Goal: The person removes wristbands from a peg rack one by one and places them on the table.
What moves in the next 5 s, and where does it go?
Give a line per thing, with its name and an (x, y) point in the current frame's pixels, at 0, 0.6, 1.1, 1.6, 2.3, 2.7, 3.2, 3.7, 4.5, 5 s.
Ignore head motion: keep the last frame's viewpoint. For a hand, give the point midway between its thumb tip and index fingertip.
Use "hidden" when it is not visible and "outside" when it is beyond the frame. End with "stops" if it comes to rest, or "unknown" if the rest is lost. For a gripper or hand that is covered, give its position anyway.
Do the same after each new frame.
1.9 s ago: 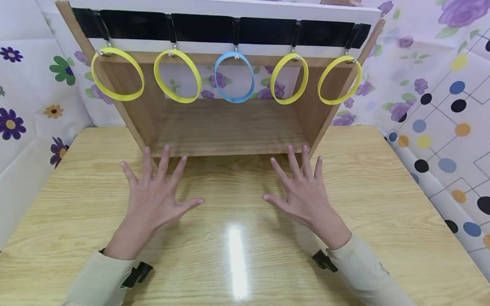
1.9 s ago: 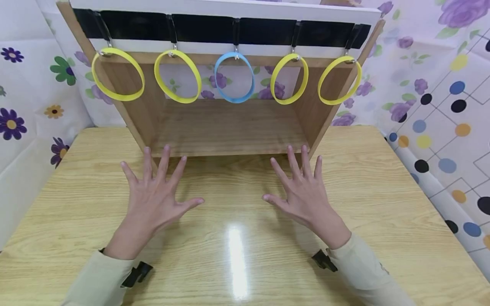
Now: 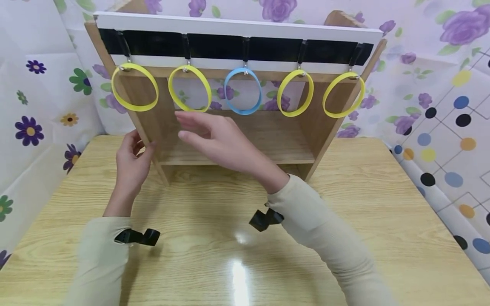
yellow wristband: (135, 87) (135, 87) (135, 87) (131, 86) (114, 81) (114, 84) (130, 126) (163, 149) (223, 167) (246, 171)
right hand: (177, 125) (162, 107) (154, 103) (149, 102) (139, 94) (140, 97) (154, 132) (182, 151) (235, 164) (256, 166)

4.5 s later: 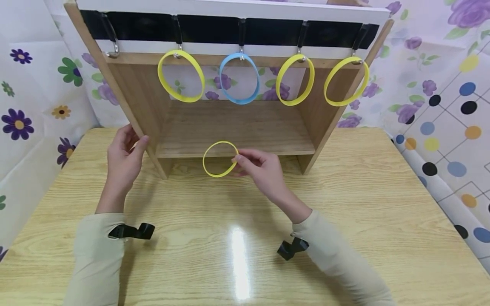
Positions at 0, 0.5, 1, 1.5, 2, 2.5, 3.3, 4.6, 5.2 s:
yellow wristband: (220, 159) (243, 163) (273, 170) (283, 182) (277, 190) stops
right hand: (233, 156) (254, 158) (281, 164) (291, 177) (286, 184) (284, 184) (280, 169) (219, 108) (203, 94)

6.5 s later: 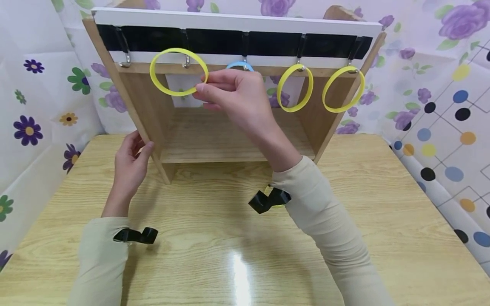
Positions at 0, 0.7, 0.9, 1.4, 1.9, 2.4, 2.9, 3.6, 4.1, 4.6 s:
yellow wristband: (179, 72) (180, 87) (187, 99) (214, 125) (239, 147) (264, 160) (284, 170) (301, 186) (302, 193) (300, 194)
right hand: (197, 88) (200, 99) (206, 109) (229, 131) (251, 145) (274, 156) (291, 165) (309, 179) (309, 187) (306, 190)

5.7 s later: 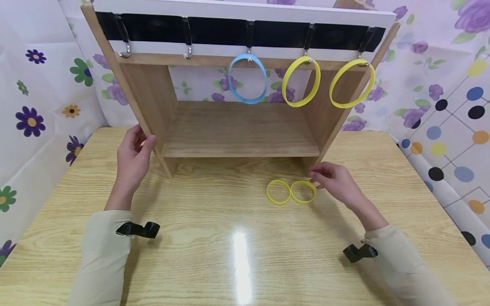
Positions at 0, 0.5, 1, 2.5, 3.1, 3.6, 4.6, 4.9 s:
blue wristband: (248, 78) (248, 78) (248, 78) (240, 77) (232, 71) (232, 82) (256, 136) (263, 145)
right hand: (305, 172) (288, 148) (271, 124) (248, 98) (247, 85) (249, 93) (269, 133) (275, 141)

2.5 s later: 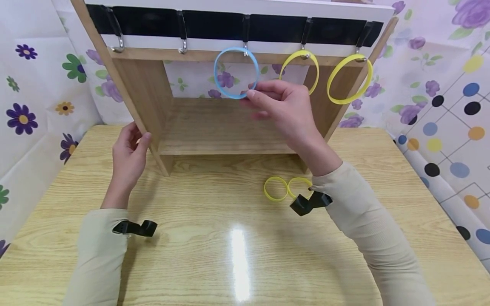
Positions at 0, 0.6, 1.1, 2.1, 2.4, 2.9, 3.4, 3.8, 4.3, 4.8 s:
blue wristband: (237, 73) (228, 66) (228, 78) (253, 133) (260, 142) (277, 154) (297, 165) (315, 172) (327, 178) (327, 187)
right hand: (245, 94) (243, 81) (246, 89) (266, 129) (272, 138) (287, 150) (305, 161) (320, 169) (334, 174) (334, 180)

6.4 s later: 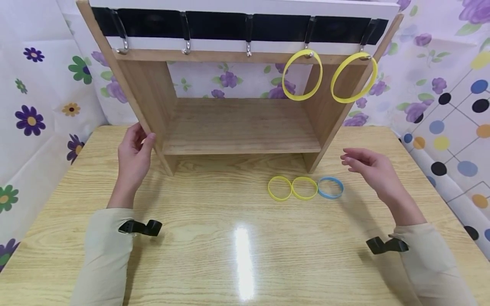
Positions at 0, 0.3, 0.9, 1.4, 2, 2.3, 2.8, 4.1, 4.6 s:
yellow wristband: (302, 75) (302, 75) (302, 75) (302, 75) (302, 75) (303, 75) (304, 63) (284, 122) (287, 143)
right hand: (340, 154) (332, 145) (309, 123) (298, 106) (292, 100) (294, 97) (298, 87) (290, 131) (298, 143)

